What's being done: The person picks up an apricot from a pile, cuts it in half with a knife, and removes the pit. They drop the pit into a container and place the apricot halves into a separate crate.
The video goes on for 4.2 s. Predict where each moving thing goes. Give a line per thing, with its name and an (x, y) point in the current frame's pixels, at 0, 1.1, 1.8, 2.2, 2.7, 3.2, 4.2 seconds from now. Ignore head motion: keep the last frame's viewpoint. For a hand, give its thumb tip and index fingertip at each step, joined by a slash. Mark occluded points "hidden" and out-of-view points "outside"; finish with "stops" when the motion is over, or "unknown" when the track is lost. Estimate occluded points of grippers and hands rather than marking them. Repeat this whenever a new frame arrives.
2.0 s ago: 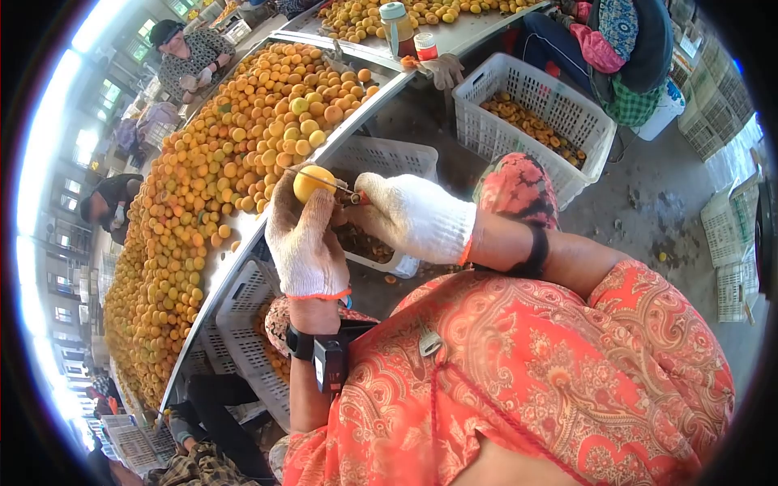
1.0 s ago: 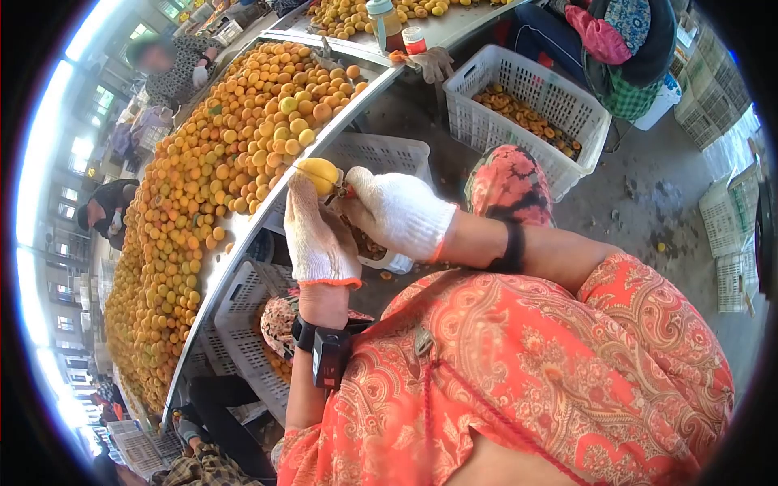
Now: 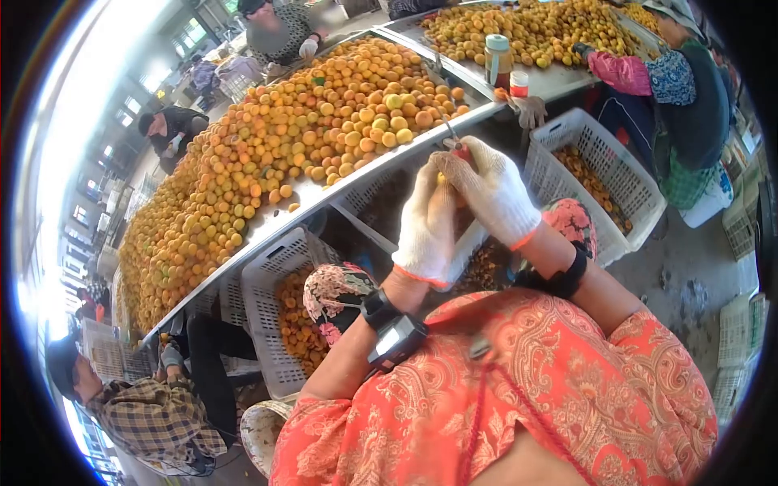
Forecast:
red-handled curved knife: (456, 143) (384, 161) (361, 200) (372, 172) (384, 163) (368, 184) (474, 123)
yellow-orange apricot: (442, 179) hidden hidden (387, 199) (382, 197) (376, 217) (392, 220)
left hand: (454, 172)/(457, 152) (386, 168)/(404, 161) (380, 192)/(392, 202) (382, 182)/(393, 203) (368, 181)/(388, 196) (360, 188)/(379, 185) (407, 206)/(409, 185)
right hand: (444, 158)/(452, 163) (381, 170)/(389, 165) (370, 204)/(371, 194) (370, 185)/(378, 180) (379, 181)/(381, 171) (367, 198)/(368, 185) (403, 127)/(407, 151)

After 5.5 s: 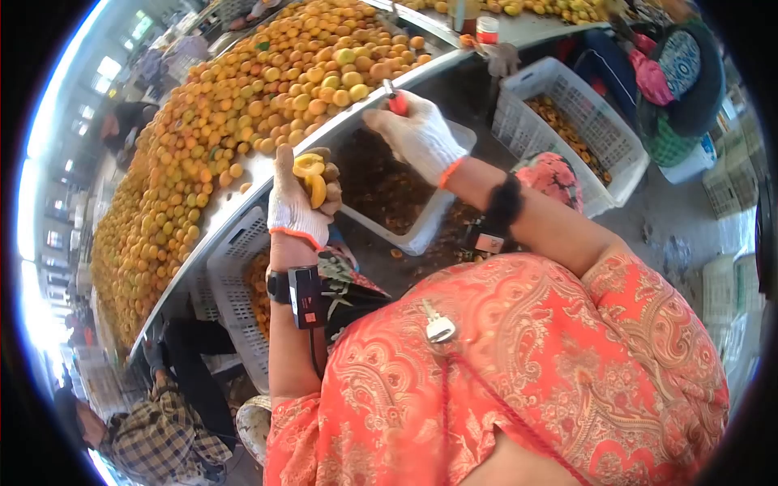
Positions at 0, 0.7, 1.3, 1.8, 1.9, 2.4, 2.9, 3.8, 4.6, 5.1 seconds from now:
red-handled curved knife: (394, 100) (426, 180) (438, 152) (449, 159) (450, 159) (473, 155) (481, 122) (500, 156) (484, 165) (454, 160)
yellow apricot: hidden hidden hidden hidden hidden (354, 42) (382, 46) (458, 121) (462, 120) (438, 124)
left hand: (287, 143)/(323, 155) (161, 334)/(159, 330) (174, 111)/(198, 108) (357, 63)/(354, 48) (358, 58)/(354, 42) (362, 60)/(356, 44) (376, 33)/(377, 28) (488, 155)/(448, 84) (490, 136)/(422, 63) (415, 105)/(446, 106)
right hand: (372, 113)/(379, 121) (426, 195)/(429, 197) (446, 172)/(451, 163) (465, 171)/(468, 164) (464, 171)/(468, 166) (482, 166)/(488, 164) (485, 134)/(485, 135) (504, 190)/(509, 175) (486, 204)/(496, 188) (457, 198)/(452, 152)

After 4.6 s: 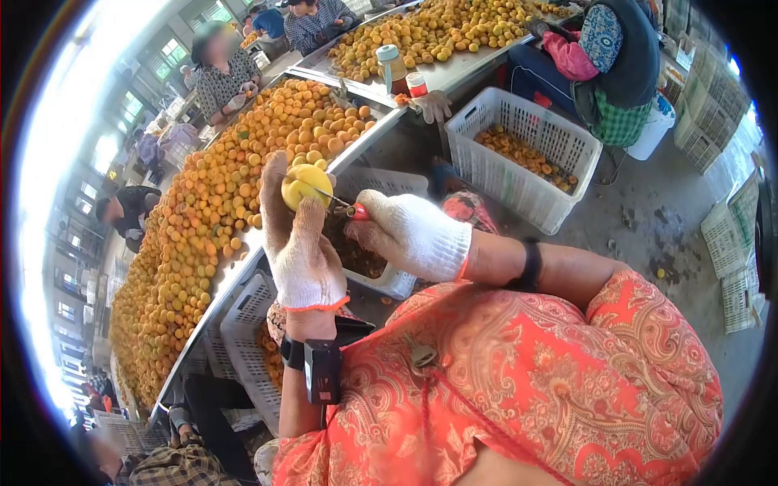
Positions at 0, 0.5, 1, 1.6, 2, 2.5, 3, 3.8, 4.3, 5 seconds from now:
red-handled curved knife: (349, 208) (338, 210) (341, 211) (345, 207) (346, 208) (341, 153) (345, 155) (354, 166) (335, 217) (381, 134)
yellow apricot: (306, 188) (312, 192) (309, 190) (319, 187) (325, 191) (343, 189) hidden hidden hidden (338, 232)
left hand: (308, 193)/(288, 162) (290, 186)/(319, 178) (295, 192)/(317, 181) (289, 182)/(324, 175) (298, 184)/(332, 183) (346, 190)/(359, 179) (328, 180)/(357, 178) (340, 193)/(368, 173) (341, 216)/(382, 207) (309, 210)/(349, 196)
right hand: (353, 232)/(367, 221) (343, 234)/(339, 205) (344, 233)/(355, 220) (347, 226)/(352, 206) (351, 229)/(361, 214) (339, 172)/(357, 166) (339, 173)/(357, 170) (341, 178)/(355, 181) (339, 228)/(343, 215) (346, 144)/(353, 150)

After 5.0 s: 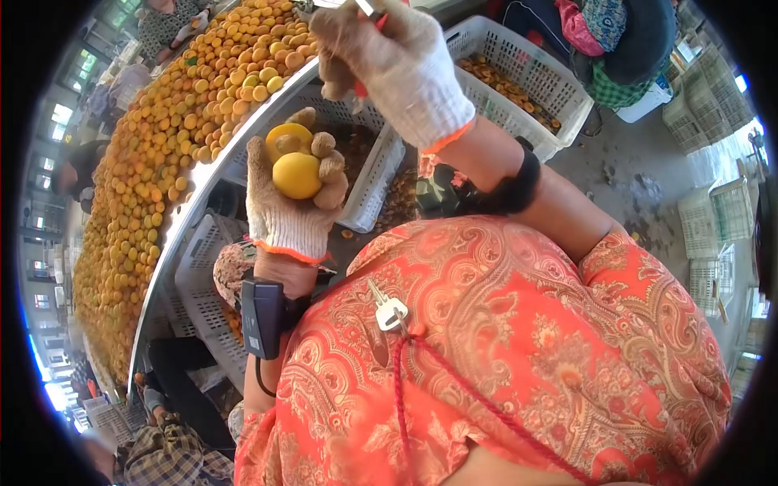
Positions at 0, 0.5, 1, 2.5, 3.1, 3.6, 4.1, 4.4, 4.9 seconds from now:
red-handled curved knife: (371, 15) outside (412, 12) (354, 78) (390, 100) (379, 123) (385, 116) (384, 87) (316, 103)
yellow apricot: (293, 162) (335, 158) (348, 168) (262, 158) hidden hidden hidden hidden hidden
orange apricot: hidden hidden hidden hidden hidden hidden (286, 52) (286, 48) (269, 83)
left hand: (254, 133)/(309, 112) (309, 124)/(345, 124) (338, 135)/(352, 124) (243, 131)/(274, 140) (121, 248)/(120, 243) (259, 76)/(259, 69) (298, 62)/(292, 51) (280, 53)/(284, 42) (264, 92)/(272, 65)
right hand: (313, 24)/(322, 40) outside/(358, 26) (324, 14)/(336, 40) (330, 89)/(342, 98) (367, 112)/(378, 120) (368, 136)/(377, 146) (374, 125)/(382, 136) (377, 98)/(384, 108) (309, 119)/(322, 118)

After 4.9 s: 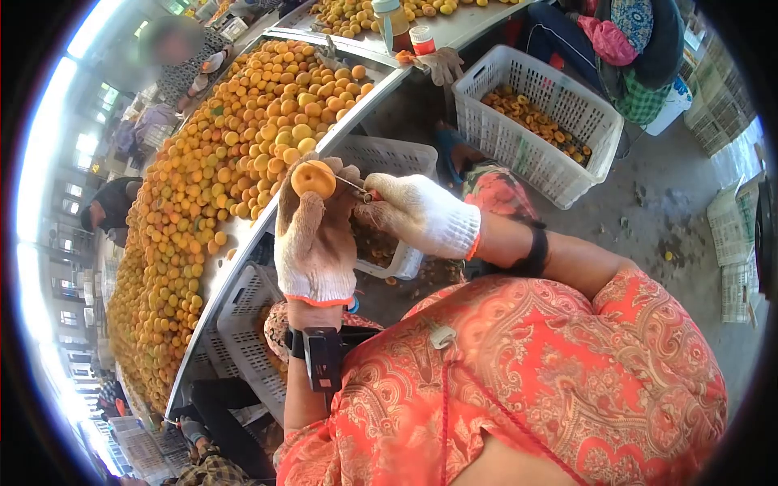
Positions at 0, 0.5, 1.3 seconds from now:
red-handled curved knife: (365, 193) (347, 208) (339, 211)
orange apricot: (314, 180) (291, 195) (295, 192)
left hand: (313, 197)/(312, 155) (291, 210)/(288, 169) (266, 196)/(276, 169)
right hand: (360, 214)/(372, 206) (349, 231)/(337, 207) (344, 235)/(346, 209)

